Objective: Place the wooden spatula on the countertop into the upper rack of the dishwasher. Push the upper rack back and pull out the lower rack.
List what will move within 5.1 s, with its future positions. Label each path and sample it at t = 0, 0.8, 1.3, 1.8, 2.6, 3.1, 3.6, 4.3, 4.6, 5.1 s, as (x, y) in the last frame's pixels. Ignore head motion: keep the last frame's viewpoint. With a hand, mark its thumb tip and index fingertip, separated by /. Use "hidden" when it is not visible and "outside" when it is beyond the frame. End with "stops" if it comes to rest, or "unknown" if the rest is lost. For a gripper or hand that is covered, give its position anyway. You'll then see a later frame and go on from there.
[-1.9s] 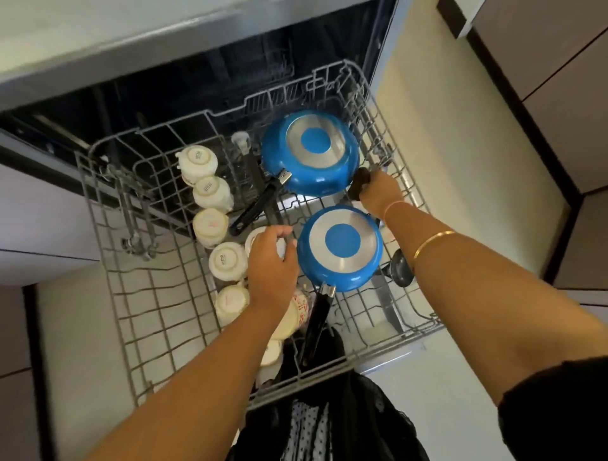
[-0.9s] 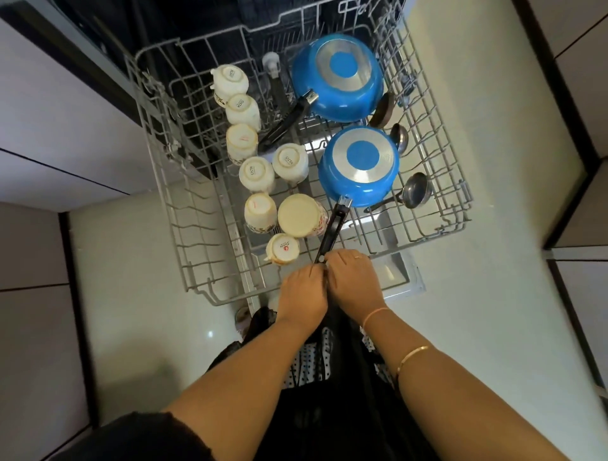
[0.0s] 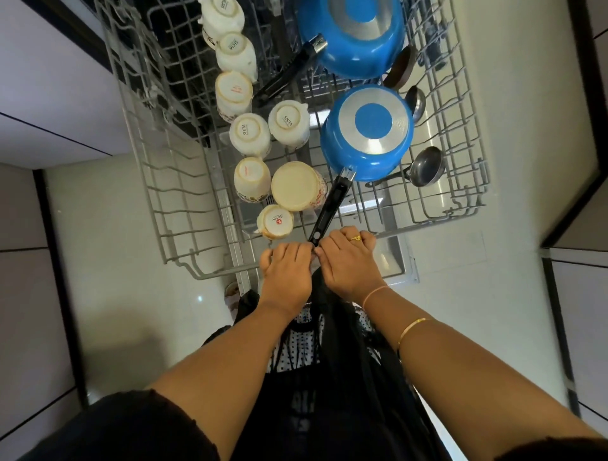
grey wire dishwasher rack with cup shelves: (299, 119) outside outside outside outside stops
grey wire dishwasher rack with plate tines: hidden hidden (269, 58) (269, 58) (269, 58) (270, 67) (282, 101) (301, 177) (295, 176) (26, 310)
left hand: (304, 259)/(309, 257) (268, 82)/(268, 81) outside outside (263, 93)/(262, 61) (274, 100)/(271, 67) (293, 175)/(292, 159) (313, 279)/(316, 257) (299, 265)/(297, 234) (147, 188)/(117, 135)
right hand: (324, 245)/(329, 253) (276, 67)/(285, 83) outside outside (293, 93)/(283, 57) (284, 99)/(283, 66) (300, 168)/(301, 157) (321, 268)/(323, 261) (310, 255)/(310, 239) (151, 180)/(137, 103)

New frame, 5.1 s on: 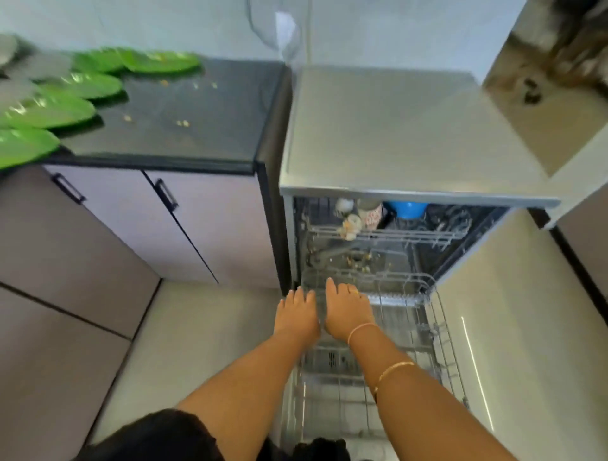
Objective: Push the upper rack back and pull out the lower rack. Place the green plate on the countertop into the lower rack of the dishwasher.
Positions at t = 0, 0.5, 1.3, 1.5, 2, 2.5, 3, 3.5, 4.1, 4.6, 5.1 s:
green leaf-shaped plate: (21, 147) (21, 147) (21, 147) (21, 147) (21, 147) outside (0, 160) outside (3, 49) (93, 30) (245, 159)
green leaf-shaped plate: (46, 112) (46, 112) (46, 112) (46, 112) (46, 112) (46, 112) (49, 113) (69, 83) (110, 50) (189, 55) (315, 126)
left hand: (317, 315)/(310, 284) (242, 242)/(230, 198) (125, 156)/(119, 129) (89, 139)/(84, 114) (91, 116)/(90, 96) (63, 131)/(27, 132) (55, 142)/(41, 148) (26, 93)/(29, 99) (29, 61)/(22, 68) (110, 58)/(106, 72) (245, 170)/(237, 191)
right hand: (325, 312)/(331, 274) (244, 238)/(249, 194) (145, 158)/(145, 139) (115, 142)/(116, 127) (121, 100)/(124, 92) (94, 100)/(98, 99) (86, 114)/(97, 112) (110, 91)/(105, 81) (148, 86)/(153, 73) (226, 106)/(229, 95) (358, 176)/(361, 182)

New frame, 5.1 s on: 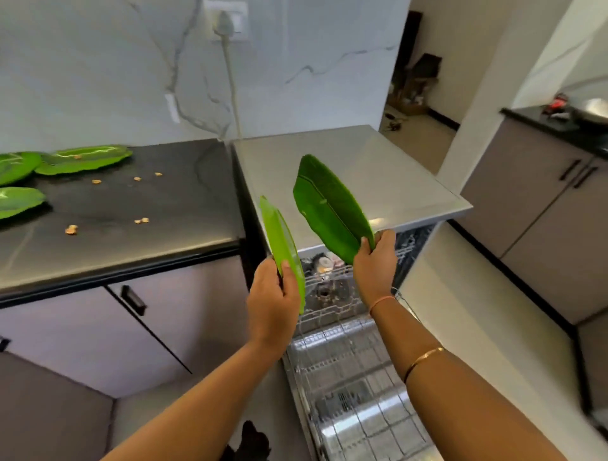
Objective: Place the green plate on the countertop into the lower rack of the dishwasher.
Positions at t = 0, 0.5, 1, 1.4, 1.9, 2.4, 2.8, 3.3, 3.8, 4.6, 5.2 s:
green leaf-shaped plate: (283, 252) (361, 295) (381, 309) (403, 308) (393, 307) (393, 306) (394, 308) (403, 302) (405, 300) (396, 313) (393, 309)
green leaf-shaped plate: (333, 209) (416, 271) (436, 293) (428, 304) (415, 301) (408, 307) (407, 313) (412, 313) (411, 313) (409, 312) (406, 306)
left hand: (284, 261)/(287, 282) (354, 296)/(353, 315) (378, 313)/(377, 314) (407, 322)/(406, 318) (401, 317)/(394, 316) (400, 318)/(395, 316) (402, 320)/(397, 318) (411, 319)/(411, 316) (419, 320)/(416, 318) (418, 332)/(408, 328) (404, 334)/(396, 322)
right hand: (366, 236)/(373, 241) (437, 303)/(440, 301) (449, 321)/(449, 315) (440, 325)/(441, 321) (430, 317)/(428, 312) (422, 326)/(421, 321) (417, 330)/(425, 332) (417, 323)/(422, 325) (424, 322)/(422, 323) (415, 324)/(419, 324) (401, 324)/(399, 316)

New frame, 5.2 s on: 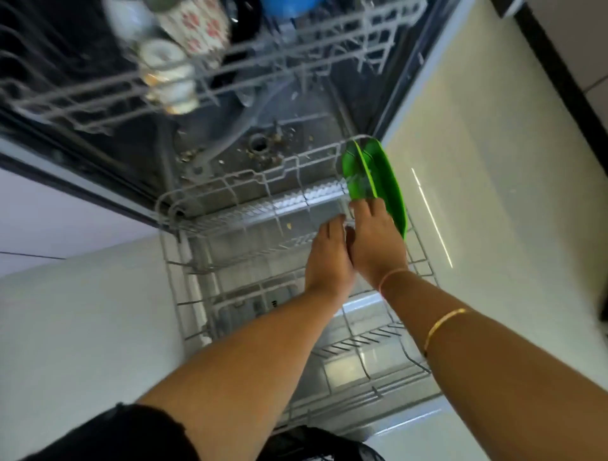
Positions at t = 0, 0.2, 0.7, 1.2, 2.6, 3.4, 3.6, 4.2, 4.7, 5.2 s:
left hand: (353, 240)/(343, 213) (289, 252)/(278, 218) unknown
right hand: (352, 220)/(353, 202) (280, 229)/(273, 205) unknown

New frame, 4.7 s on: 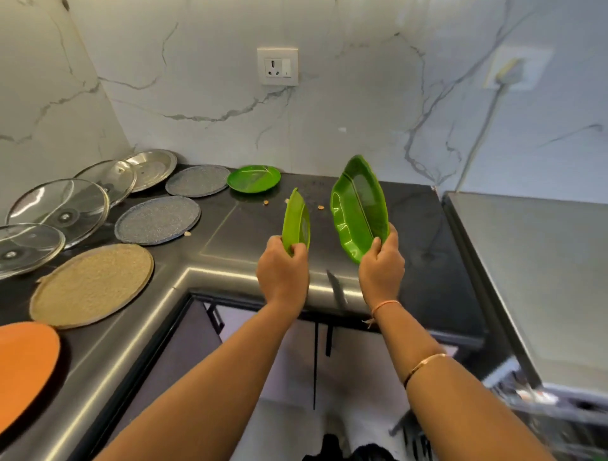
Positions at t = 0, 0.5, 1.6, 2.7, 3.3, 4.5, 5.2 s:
green leaf-shaped plate: (296, 222) (408, 380) outside outside outside outside outside
green leaf-shaped plate: (359, 209) (503, 370) outside outside outside outside outside
left hand: (291, 241)/(290, 249) (403, 363)/(387, 390) outside outside outside outside outside
right hand: (380, 239)/(385, 218) (535, 411)/(538, 388) outside outside outside outside outside

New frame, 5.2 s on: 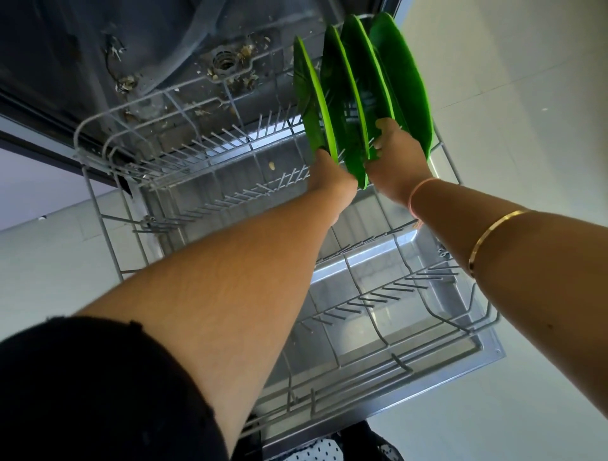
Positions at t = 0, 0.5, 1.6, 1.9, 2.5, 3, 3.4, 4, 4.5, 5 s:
green leaf-shaped plate: (314, 105) (314, 97) (318, 111) (341, 86) (327, 123) (322, 125) (318, 123) (318, 123) (318, 123) hidden
left hand: (348, 173)/(334, 157) (344, 120)/(339, 144) (337, 170)/(338, 184) (354, 161)/(357, 177) (363, 178)/(359, 173) (321, 190)/(314, 184) (274, 226)/(257, 196) unknown
right hand: (374, 158)/(376, 127) (382, 163)/(382, 127) (354, 128)/(365, 114) (341, 117)/(352, 122) (351, 137)/(358, 137) (349, 153)/(354, 118) (305, 204)/(282, 128) unknown

